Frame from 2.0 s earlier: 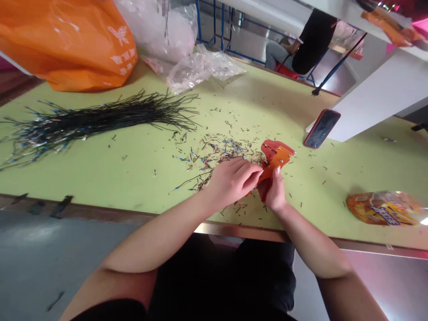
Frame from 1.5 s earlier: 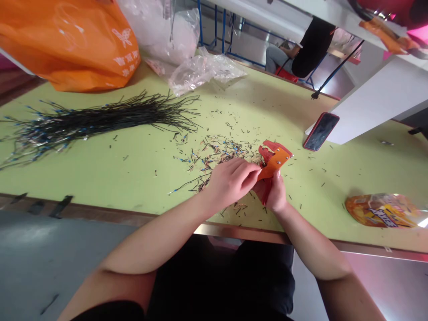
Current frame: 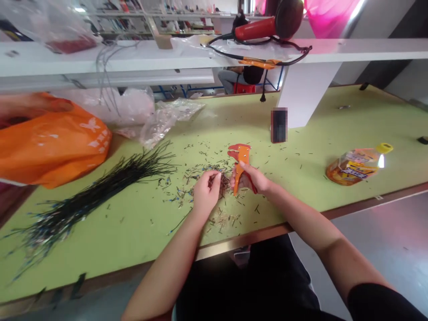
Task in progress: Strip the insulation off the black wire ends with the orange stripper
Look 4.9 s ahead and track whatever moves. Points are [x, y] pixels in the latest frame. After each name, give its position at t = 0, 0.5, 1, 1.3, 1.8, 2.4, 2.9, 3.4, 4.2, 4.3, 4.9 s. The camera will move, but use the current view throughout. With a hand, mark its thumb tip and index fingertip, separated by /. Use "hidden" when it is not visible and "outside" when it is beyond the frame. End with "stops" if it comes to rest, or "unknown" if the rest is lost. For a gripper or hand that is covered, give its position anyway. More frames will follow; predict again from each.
orange wire stripper: [241, 163] [235, 178] [236, 176] [237, 175] [234, 177] [232, 179] [265, 153] [240, 169] stops
thin black wire: [189, 211] [184, 214] [182, 212] [182, 210] [181, 211] [180, 212] [171, 209] [184, 204] stops
left hand: [220, 175]/[219, 175] [210, 172]/[210, 171] [211, 171]/[212, 172] [211, 171]/[213, 172] [212, 172]/[214, 173] [211, 173]/[214, 173] [189, 165]/[190, 167] [222, 175]/[225, 176] [226, 179]/[228, 180] stops
right hand: [240, 161]/[235, 176] [237, 174]/[235, 195] [238, 172]/[237, 194] [236, 172]/[238, 194] [235, 176]/[233, 196] [225, 182]/[234, 198] [264, 151]/[254, 164] [243, 169]/[227, 179] [241, 174]/[232, 178] [241, 174]/[232, 177] [236, 173]/[236, 184]

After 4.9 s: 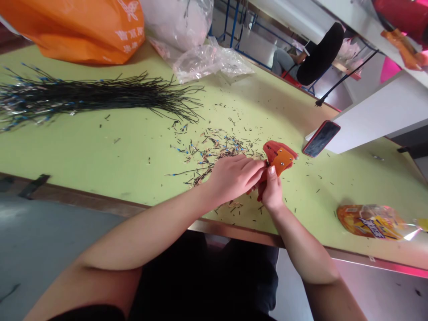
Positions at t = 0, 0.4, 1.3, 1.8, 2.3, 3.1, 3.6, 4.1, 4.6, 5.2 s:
orange wire stripper: [277, 163] [273, 164] [266, 165] [263, 167] [264, 166] [279, 165] stops
thin black wire: [201, 169] [195, 170] [192, 160] [191, 158] [193, 159] [206, 163] [206, 164] [208, 168] [209, 166] [199, 160]
left hand: [261, 167]/[261, 169] [249, 148]/[248, 150] [239, 147]/[247, 148] [241, 148]/[244, 148] [234, 150]/[243, 145] [255, 159]/[257, 159] [252, 165]/[263, 166] [256, 171]/[266, 173] [254, 171]/[266, 175] [248, 148]/[249, 149]
right hand: [271, 166]/[257, 175] [286, 161]/[257, 182] [273, 165]/[249, 176] [264, 167]/[247, 183] [261, 166]/[251, 186] [286, 171]/[257, 168] [286, 171]/[258, 164] [286, 169]/[258, 159] [288, 169]/[255, 172] [298, 159]/[267, 177]

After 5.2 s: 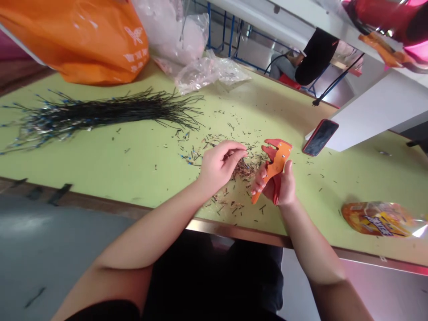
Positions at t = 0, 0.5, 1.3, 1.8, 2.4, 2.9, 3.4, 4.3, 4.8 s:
orange wire stripper: [276, 164] [267, 170] [263, 169] [289, 165] [284, 172] [270, 164] [270, 164] [265, 162] [266, 166]
thin black wire: [199, 164] [201, 160] [197, 159] [193, 157] [199, 169] [205, 168] [205, 168] [204, 168] [200, 165]
left hand: [244, 150]/[245, 152] [242, 154]/[245, 149] [236, 153]/[241, 153] [236, 144]/[235, 147] [246, 159]/[245, 164] [253, 165]/[253, 167] [253, 165]/[252, 167] [249, 165]/[250, 167] [244, 153]/[243, 155]
right hand: [292, 158]/[265, 178] [280, 162]/[256, 186] [269, 170]/[254, 188] [297, 166]/[271, 172] [285, 180]/[263, 175] [279, 166]/[254, 156] [277, 165]/[246, 160] [275, 162]/[255, 183] [282, 159]/[256, 181]

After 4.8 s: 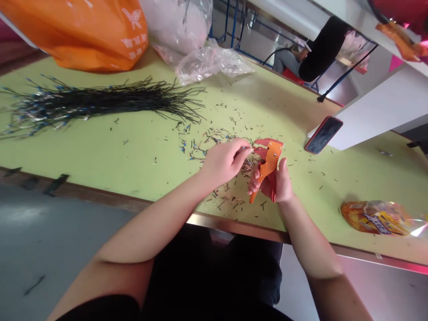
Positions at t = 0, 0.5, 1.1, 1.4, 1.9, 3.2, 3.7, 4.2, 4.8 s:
orange wire stripper: [270, 162] [267, 166] [264, 165] [263, 163] [335, 171] [271, 160] [272, 160] stops
thin black wire: [202, 159] [202, 156] [201, 156] [198, 156] [208, 112] [206, 171] stops
left hand: [247, 148]/[246, 150] [245, 149]/[245, 151] [241, 149]/[245, 147] [237, 149]/[241, 148] [208, 123]/[212, 123] [253, 163]/[250, 168] stops
right hand: [286, 155]/[259, 177] [283, 159]/[257, 182] [273, 161]/[256, 182] [265, 162]/[255, 181] [342, 169]/[307, 175] [280, 162]/[255, 154] [276, 161]/[256, 174] [276, 161]/[251, 169] [282, 159]/[256, 152]

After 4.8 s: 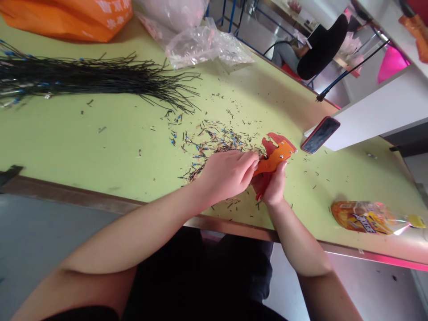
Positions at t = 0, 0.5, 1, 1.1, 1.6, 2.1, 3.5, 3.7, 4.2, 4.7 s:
orange wire stripper: [274, 159] [274, 159] [274, 157] [276, 155] [291, 154] [290, 151] [254, 142] [252, 138] [248, 137] [245, 136]
thin black wire: [199, 169] [200, 169] [202, 168] [202, 168] [197, 162] [199, 160] hidden hidden hidden hidden
left hand: [251, 161]/[251, 167] [254, 165]/[252, 168] [251, 164]/[251, 169] [251, 163]/[251, 168] [245, 147]/[245, 152] [249, 148]/[248, 153] [247, 158]/[238, 161] [246, 156]/[236, 159] [243, 154]/[234, 158] [242, 154]/[229, 158]
right hand: [283, 158]/[254, 150] [276, 159]/[255, 162] [275, 159]/[257, 178] [282, 157]/[260, 176] [283, 154]/[276, 161] [271, 154]/[273, 150] [305, 137]/[326, 140] [299, 147]/[317, 144] [307, 140]/[321, 134] [301, 150]/[312, 144]

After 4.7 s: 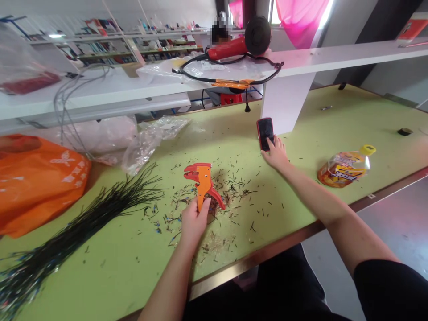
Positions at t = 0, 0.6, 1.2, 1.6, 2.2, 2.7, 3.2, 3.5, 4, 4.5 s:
orange wire stripper: [203, 183] [206, 183] [206, 183] [208, 184] stops

